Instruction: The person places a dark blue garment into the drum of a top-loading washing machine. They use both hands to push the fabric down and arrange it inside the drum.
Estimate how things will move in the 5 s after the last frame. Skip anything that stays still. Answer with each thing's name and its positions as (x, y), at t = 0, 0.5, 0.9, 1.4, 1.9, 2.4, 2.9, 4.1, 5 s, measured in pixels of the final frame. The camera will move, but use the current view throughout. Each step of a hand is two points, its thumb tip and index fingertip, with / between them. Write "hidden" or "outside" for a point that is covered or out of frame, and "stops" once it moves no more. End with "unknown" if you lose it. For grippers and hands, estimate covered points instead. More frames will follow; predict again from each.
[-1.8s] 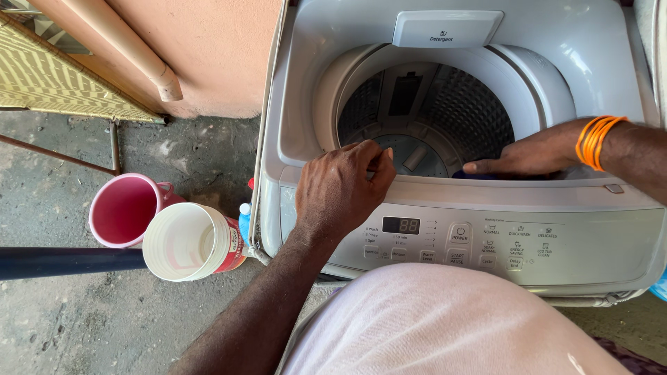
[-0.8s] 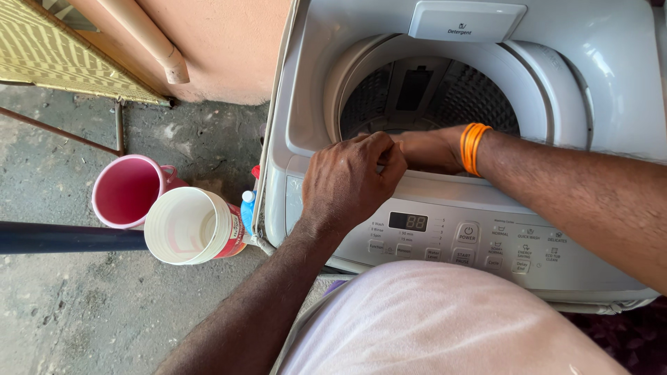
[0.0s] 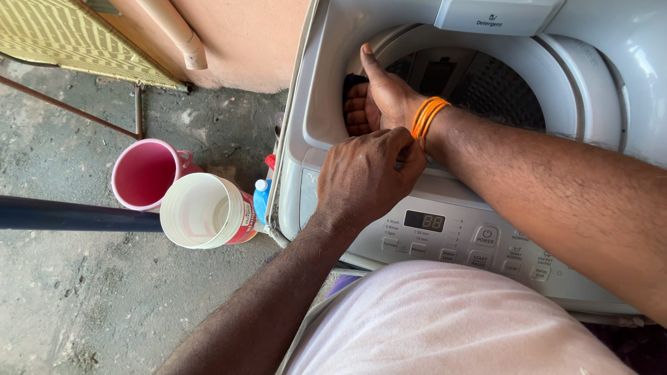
dark blue cloth: (353, 83) (355, 122) (412, 134) (481, 148) (546, 162) (517, 109) (506, 89) (512, 109) (503, 92)
right hand: (371, 41)/(340, 101) (358, 94)/(358, 142) (381, 144)/(375, 159) (457, 172)/(468, 180) (522, 146)/(584, 150) (528, 107)/(576, 117) (523, 94)/(558, 40) (527, 107)/(574, 63) (520, 105)/(560, 53)

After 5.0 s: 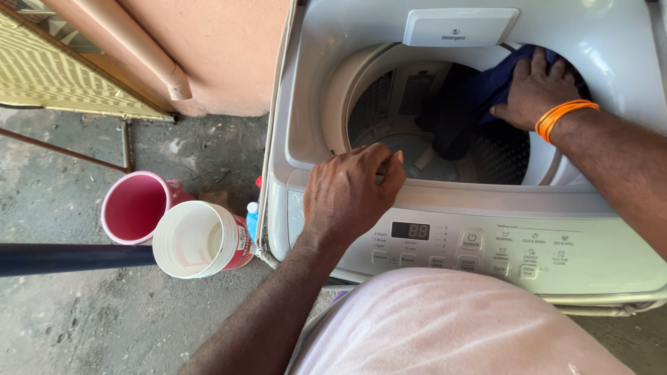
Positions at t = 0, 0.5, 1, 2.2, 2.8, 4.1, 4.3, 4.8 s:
dark blue cloth: (477, 99) (497, 131) (482, 112) (372, 116) (363, 73) (336, 114) (337, 101) (344, 132)
right hand: (494, 111)/(526, 60) (503, 145)/(546, 115) (494, 112)/(531, 70) (363, 105)/(378, 44) (347, 144)/(321, 92) (343, 169)/(307, 156) (343, 136)/(319, 101) (366, 181)/(358, 187)

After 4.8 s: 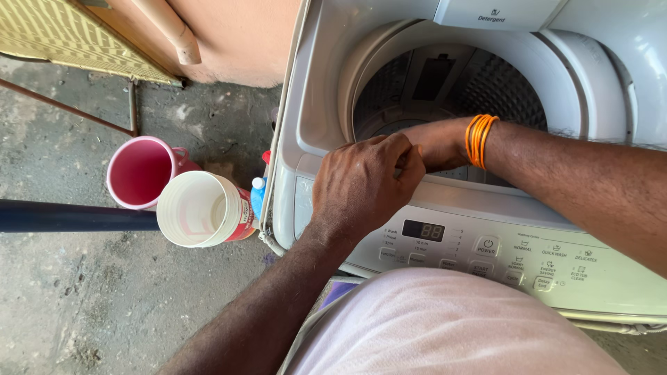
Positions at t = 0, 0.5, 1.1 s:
dark blue cloth: (362, 114) (367, 146) (374, 153)
left hand: (416, 153)/(399, 164) (419, 156)/(402, 167) (462, 194)/(449, 188)
right hand: (383, 169)/(374, 174) (375, 152)/(366, 158) (362, 136)/(350, 141)

